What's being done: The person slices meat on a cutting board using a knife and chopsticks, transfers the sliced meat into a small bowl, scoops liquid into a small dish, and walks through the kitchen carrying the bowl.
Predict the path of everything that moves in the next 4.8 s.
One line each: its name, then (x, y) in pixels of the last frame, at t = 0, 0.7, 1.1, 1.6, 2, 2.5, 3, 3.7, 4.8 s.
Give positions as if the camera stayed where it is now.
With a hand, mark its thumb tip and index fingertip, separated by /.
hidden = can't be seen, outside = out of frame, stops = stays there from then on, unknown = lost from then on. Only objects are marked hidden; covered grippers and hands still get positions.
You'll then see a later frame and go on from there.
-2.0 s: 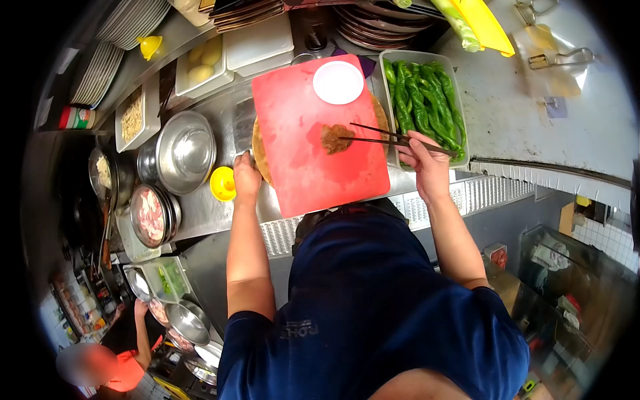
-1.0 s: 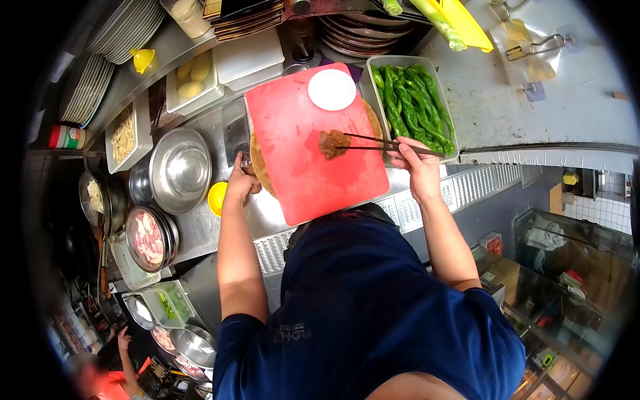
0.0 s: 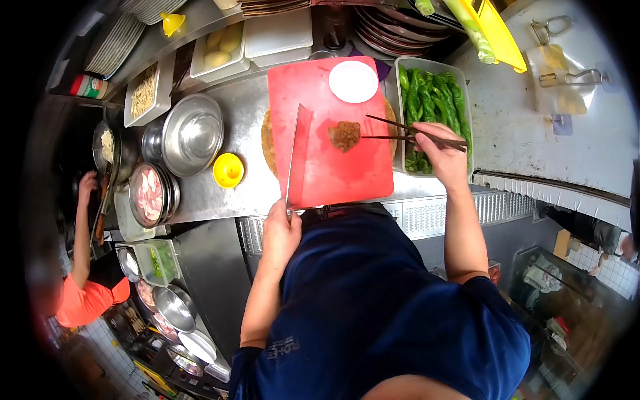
dark wooden chopsticks: (415, 135) (388, 143) (388, 135) (370, 133) (364, 134) (367, 133) (369, 134) (378, 148) (371, 140)
steel cleaver: (298, 157) (317, 149) (313, 150) (308, 149) (300, 141) (300, 145) (307, 148) (305, 148) (306, 136)
chunk of cooked brown meat: (344, 135) (344, 135) (331, 136) (325, 136) (320, 135) (322, 136) stops
left hand: (294, 213)/(289, 196) (299, 219)/(303, 183) (293, 220)/(302, 183) (295, 217)/(302, 181) (292, 217)/(296, 178) (290, 219)/(297, 179) (296, 220)/(301, 184) (297, 219)/(298, 182) (292, 209)/(302, 169)
right hand: (417, 136)/(415, 125) (387, 144)/(384, 136) (399, 130)/(394, 126) (367, 133)/(366, 129) (362, 135)/(361, 130) (364, 134)/(364, 129) (365, 134)/(364, 130) (376, 147)/(375, 139) (371, 141)/(368, 135)

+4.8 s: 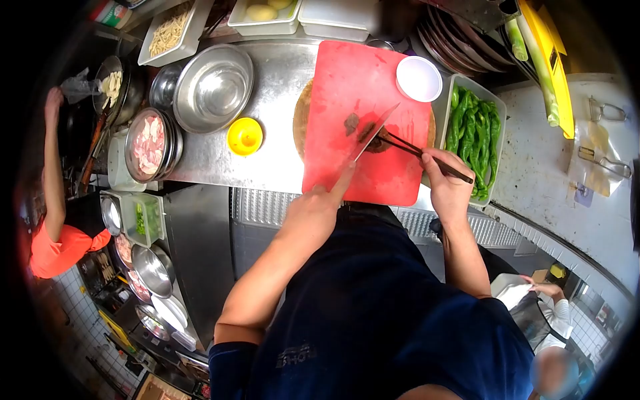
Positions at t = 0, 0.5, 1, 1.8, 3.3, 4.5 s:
dark wooden chopsticks: (426, 156) (429, 173) (438, 195) (433, 194) (426, 157) (425, 169)
steel cleaver: (372, 135) (367, 125) (360, 146) (369, 141) (373, 138) (367, 148)
chunk of cooked brown meat: (377, 139) (378, 147) (387, 160) (388, 152) (373, 138) (374, 145)
left hand: (324, 205)/(347, 164) (327, 195)/(342, 155) (321, 213)/(335, 176) (331, 208)/(342, 172) (340, 215)/(355, 171) (337, 224)/(347, 181)
right hand: (425, 157)/(424, 150) (429, 175)/(429, 169) (438, 197)/(439, 190) (433, 199)/(435, 190) (422, 156)/(422, 149) (424, 168)/(423, 162)

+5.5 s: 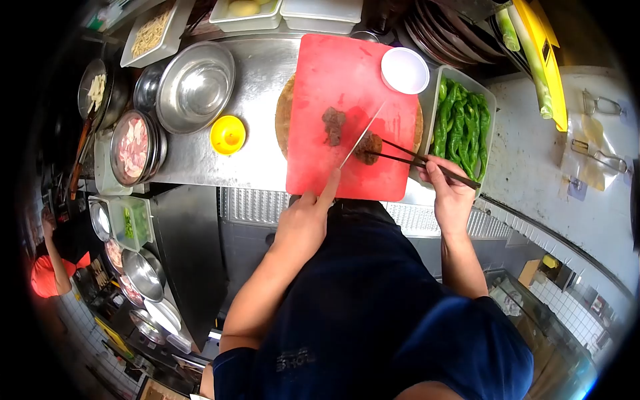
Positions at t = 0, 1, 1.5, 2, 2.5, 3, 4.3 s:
dark wooden chopsticks: (425, 165) (438, 168) (428, 171) (429, 172) (429, 164) (426, 155) (425, 168)
steel cleaver: (361, 136) (355, 134) (360, 134) (367, 147) (370, 142) (364, 146) (364, 123)
left hand: (318, 210)/(334, 170) (319, 213)/(330, 168) (322, 215)/(333, 170) (320, 218)/(340, 179) (318, 218)/(340, 179) (321, 218)/(342, 177) (320, 191)/(336, 154)
right hand: (429, 165)/(428, 157) (444, 170)/(443, 158) (426, 172)/(426, 163) (426, 171)/(426, 164) (432, 165)/(431, 156) (429, 154)/(428, 147) (431, 169)/(428, 163)

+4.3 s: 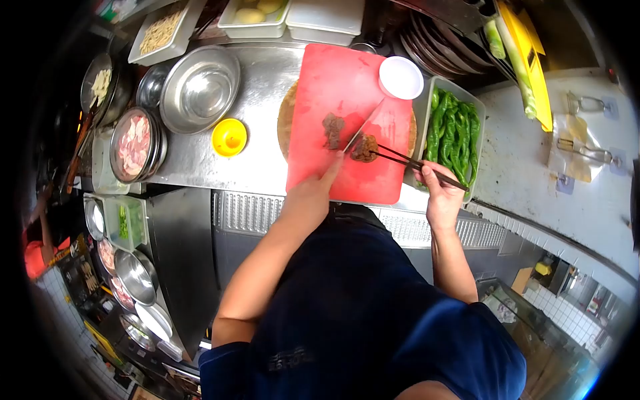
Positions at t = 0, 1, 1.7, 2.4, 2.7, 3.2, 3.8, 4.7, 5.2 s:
dark wooden chopsticks: (420, 168) (417, 145) (413, 141) (410, 139) (411, 141) (421, 164) (418, 159) (419, 160) (416, 172)
steel cleaver: (363, 126) (370, 148) (372, 135) (369, 132) (358, 136) (357, 145) (367, 145) (366, 140) (358, 132)
chunk of cooked brown meat: (364, 148) (363, 140) (366, 138) (364, 139) (362, 140) (374, 146) (370, 145) (372, 147) (374, 137)
left hand: (321, 190)/(337, 154) (319, 210)/(344, 176) (321, 198)/(347, 162) (318, 199)/(344, 160) (309, 201)/(334, 162) (307, 210)/(329, 174) (299, 205)/(329, 169) (303, 190)/(339, 157) (314, 196)/(333, 160)
right hand: (425, 168)/(423, 163) (416, 144)/(414, 141) (411, 138)/(410, 135) (409, 137)/(409, 135) (410, 141)/(409, 138) (418, 165)/(418, 157) (418, 159)/(418, 153) (418, 159)/(417, 155) (417, 178)/(419, 171)

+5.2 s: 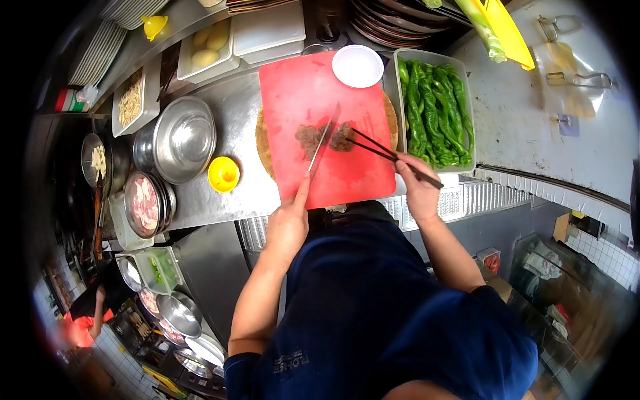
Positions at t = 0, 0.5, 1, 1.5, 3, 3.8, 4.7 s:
dark wooden chopsticks: (396, 159) (393, 176) (393, 171) (400, 171) (387, 133) (384, 129) (393, 141)
steel cleaver: (323, 139) (332, 145) (335, 125) (321, 136) (335, 150) (337, 142) (335, 148)
left hand: (300, 211)/(306, 174) (314, 222)/(313, 180) (325, 203)/(323, 162) (311, 212)/(308, 171) (298, 221)/(317, 177) (306, 208)/(324, 171) (303, 225)/(312, 186)
right hand: (399, 166)/(399, 157) (398, 183)/(399, 175) (399, 178)/(400, 170) (405, 179)/(405, 169) (384, 133)/(382, 129) (380, 129)/(379, 127) (394, 141)/(392, 136)

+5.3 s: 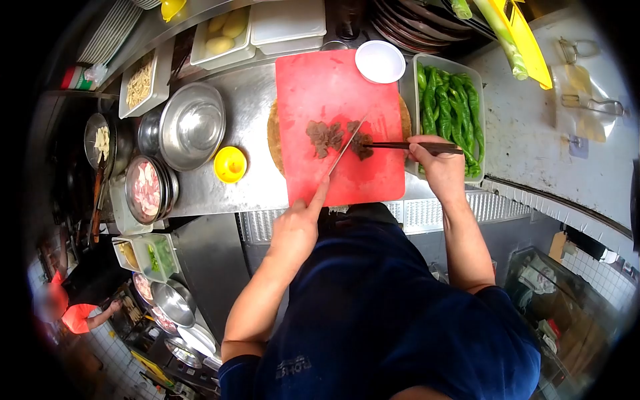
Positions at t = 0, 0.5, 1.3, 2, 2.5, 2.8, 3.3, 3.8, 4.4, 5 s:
dark wooden chopsticks: (412, 147) (418, 156) (419, 155) (417, 152) (405, 149) (402, 148) (394, 150) (388, 153) (414, 146) (411, 136)
steel cleaver: (348, 144) (346, 145) (362, 146) (349, 141) (296, 143) (358, 148) (341, 151) (332, 145) (343, 142) (366, 135)
chunk of cooked brown meat: (361, 145) (367, 149) (367, 149) (370, 148) (360, 135) (361, 136) (356, 137) (353, 138) (363, 136) (364, 130)
left hand: (305, 219)/(324, 180) (315, 219)/(327, 180) (320, 213)/(341, 174) (315, 215)/(328, 177) (288, 217)/(286, 182) (308, 220)/(328, 185) (306, 225)/(320, 185) (304, 214)/(309, 170) (319, 215)/(325, 177) (329, 204)/(350, 164)
right hand: (412, 147)/(410, 141) (421, 157)/(418, 150) (423, 154)/(420, 149) (415, 157)/(410, 148) (399, 150)/(392, 139) (395, 150)/(388, 142) (390, 154)/(386, 147) (386, 158)/(380, 151) (413, 144)/(412, 139) (407, 135)/(405, 130)

